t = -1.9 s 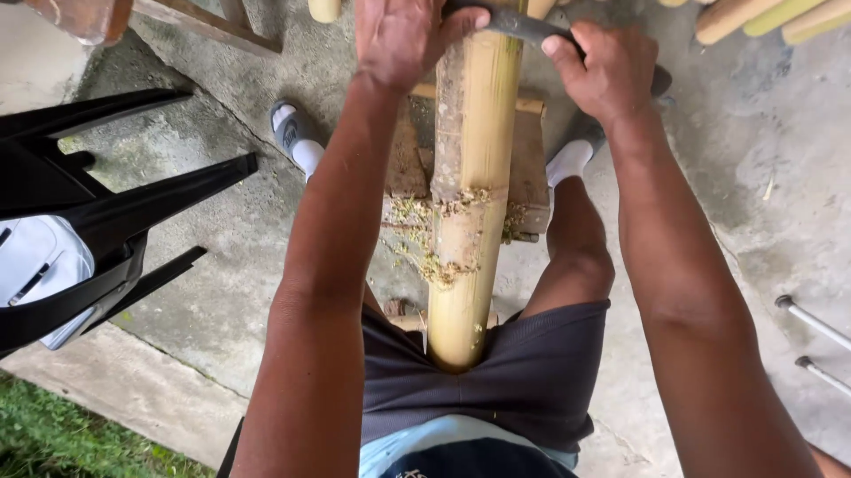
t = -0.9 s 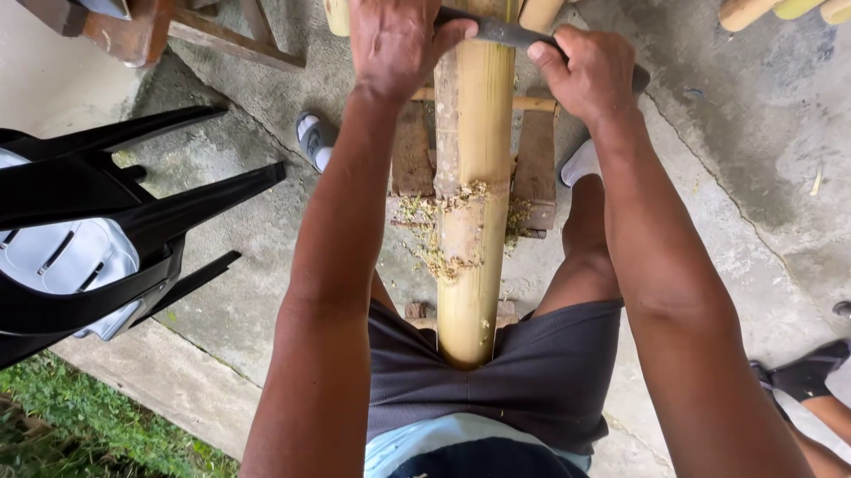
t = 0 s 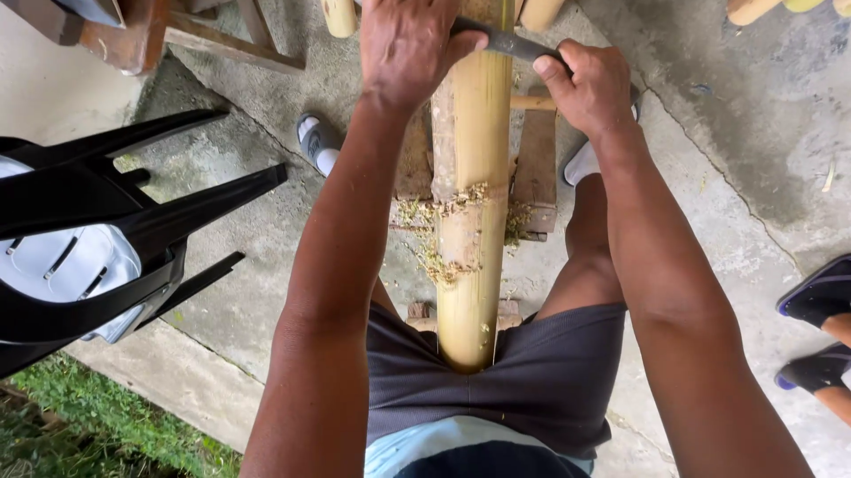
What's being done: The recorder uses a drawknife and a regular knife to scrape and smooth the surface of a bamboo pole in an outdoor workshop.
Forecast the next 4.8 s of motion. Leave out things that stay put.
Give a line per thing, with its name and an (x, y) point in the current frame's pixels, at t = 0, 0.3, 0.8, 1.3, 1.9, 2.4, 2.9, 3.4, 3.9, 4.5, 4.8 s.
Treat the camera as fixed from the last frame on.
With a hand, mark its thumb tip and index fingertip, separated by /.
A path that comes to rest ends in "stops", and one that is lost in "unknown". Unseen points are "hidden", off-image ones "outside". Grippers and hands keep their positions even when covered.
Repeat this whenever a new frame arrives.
long steel knife with dark handle: (503, 42) (501, 119) (498, 165) (489, 153) (484, 191) (479, 185) (479, 186) (479, 186) (481, 189) (483, 194) (509, 153)
left hand: (487, 43)/(451, 19) (485, 121)/(437, 113) (506, 248)/(509, 241) (539, 357)/(515, 339) stops
right hand: (531, 65)/(564, 83) (533, 132)/(562, 147) (532, 197)/(554, 204) (523, 190)/(543, 211) (528, 202)/(546, 219) (523, 204)/(544, 229) (523, 209)/(543, 233) (527, 205)/(547, 233) (527, 209)/(543, 224) (514, 229)/(537, 239) (528, 214)/(546, 234)

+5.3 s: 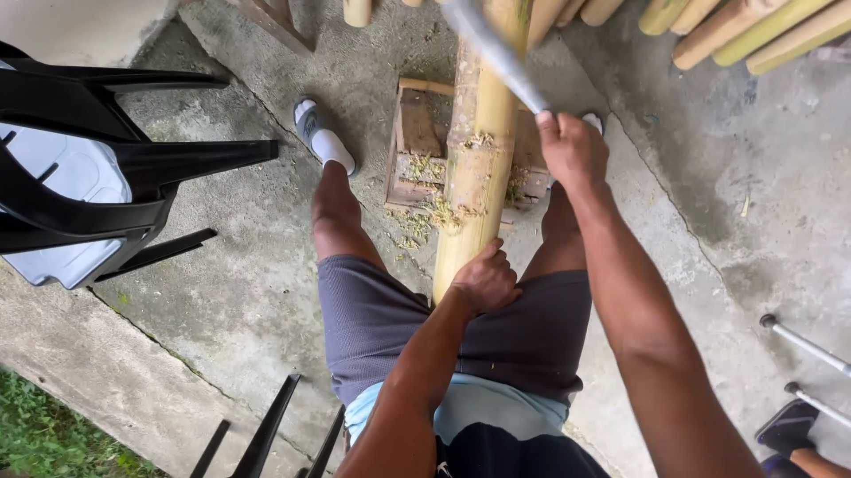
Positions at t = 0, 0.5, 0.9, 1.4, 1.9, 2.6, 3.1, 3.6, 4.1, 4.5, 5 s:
long steel knife with dark handle: (519, 82) (527, 90) (486, 123) (503, 118) (484, 204) (500, 212) (483, 205) (479, 200) (482, 166) (482, 178) (491, 154)
right hand: (527, 132)/(544, 158) (532, 139)/(547, 168) (519, 144)/(539, 165) (527, 149)/(542, 176) (509, 233)/(520, 213) (524, 212)/(554, 219) (505, 204)/(533, 213) (504, 202)/(531, 212) (492, 200)/(512, 207) (510, 191)/(536, 199) (506, 190)/(542, 198)

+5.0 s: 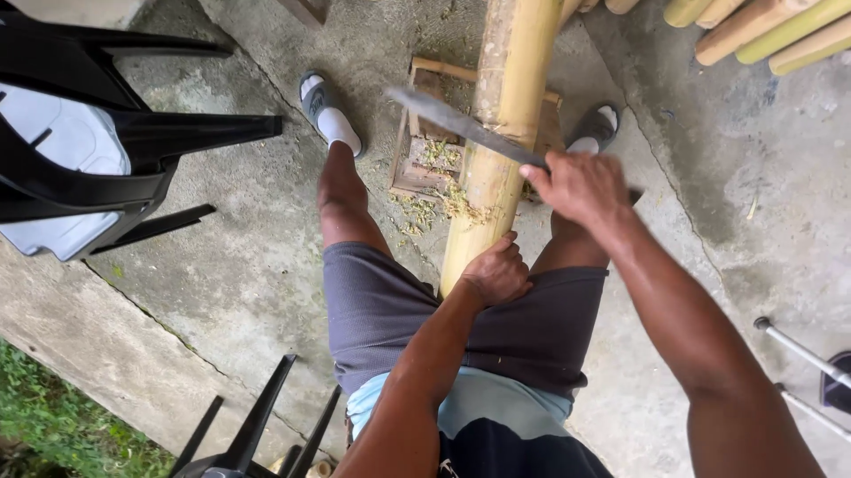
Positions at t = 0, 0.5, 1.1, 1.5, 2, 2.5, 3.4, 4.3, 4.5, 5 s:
long steel knife with dark handle: (503, 146) (519, 110) (519, 72) outside (501, 56) (495, 64) (485, 111) (526, 74) (499, 110) (498, 110)
left hand: (529, 285)/(509, 269) (532, 285)/(513, 270) (491, 98)/(484, 74) unknown
right hand: (517, 185)/(552, 194) (520, 173)/(551, 187) (556, 105)/(570, 107) outside/(584, 6) (519, 65)/(557, 86) (520, 90)/(552, 111) (528, 107)/(546, 131) (529, 129)/(543, 160) (534, 129)/(552, 158) (542, 122)/(555, 150)

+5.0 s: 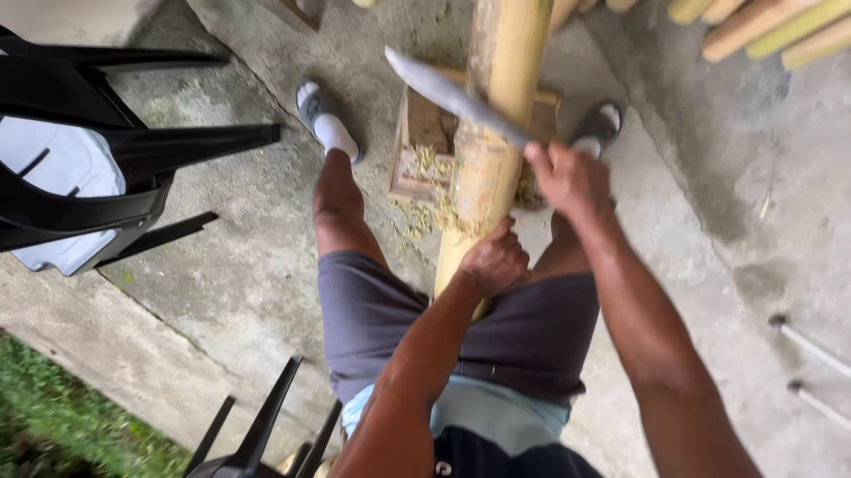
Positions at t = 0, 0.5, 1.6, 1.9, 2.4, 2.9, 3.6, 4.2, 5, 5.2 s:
long steel knife with dark handle: (495, 122) (483, 139) (508, 100) (518, 94) (506, 103) (495, 125) (495, 116) (521, 67) (508, 84) (466, 149)
right hand: (541, 135)/(555, 161) (527, 141)/(543, 165) (526, 154)/(536, 182) (531, 145)/(542, 170) (536, 137)/(549, 164) (529, 148)/(539, 178) (540, 126)/(563, 152) (533, 113)/(556, 147) (534, 110)/(558, 144) (509, 140)/(534, 166)

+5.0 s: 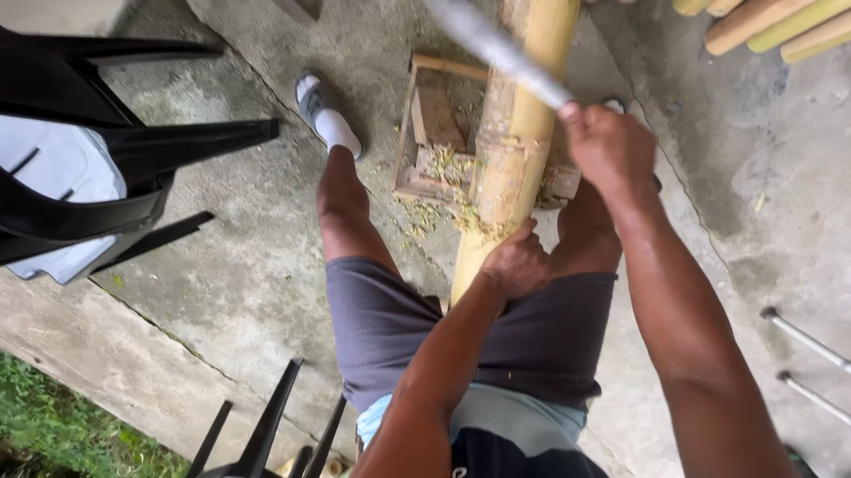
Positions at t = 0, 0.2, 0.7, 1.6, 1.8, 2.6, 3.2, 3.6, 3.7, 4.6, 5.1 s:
long steel knife with dark handle: (535, 80) (486, 146) (542, 74) (518, 106) (551, 82) (555, 84) (515, 146) (509, 197) (507, 205) (514, 151) (517, 158)
left hand: (550, 268)/(529, 269) (551, 268)/(530, 268) (546, 269)/(526, 265) (549, 272)/(524, 259) (548, 273)/(525, 260) (548, 271)/(524, 258) (546, 267)/(529, 258) (443, 194)/(433, 178) (445, 201)/(431, 188) (445, 142)/(429, 152) (451, 136)/(434, 147)
right hand: (561, 108)/(581, 143) (533, 138)/(556, 165) (549, 134)/(562, 163) (555, 136)/(565, 169) (560, 131)/(567, 165) (560, 128)/(563, 168) (543, 173)/(562, 175) (545, 211)/(563, 195) (547, 206)/(569, 204) (564, 170)/(568, 163) (562, 162)/(572, 160)

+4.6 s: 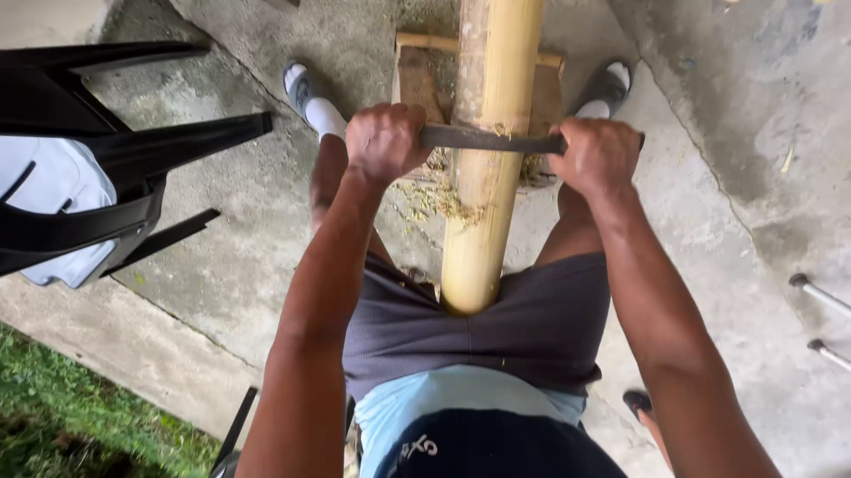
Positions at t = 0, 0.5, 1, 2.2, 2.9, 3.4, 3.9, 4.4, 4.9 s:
long steel knife with dark handle: (497, 141) (501, 148) (500, 163) (506, 150) (498, 205) (506, 155) (508, 144) (507, 180) (501, 219)
left hand: (425, 137)/(410, 149) (429, 131)/(413, 144) (431, 144)/(416, 159) (436, 127)/(417, 146) (437, 184)/(415, 204) (430, 148)/(418, 164) (428, 133)/(420, 147) (434, 165)/(422, 180) (433, 203)/(421, 213)
right hand: (552, 156)/(556, 149) (550, 149)/(559, 145) (552, 157)/(557, 160) (555, 153)/(560, 151) (545, 204)/(551, 201) (553, 161)/(557, 158) (559, 146)/(565, 144) (559, 179)/(565, 175) (557, 218)/(563, 214)

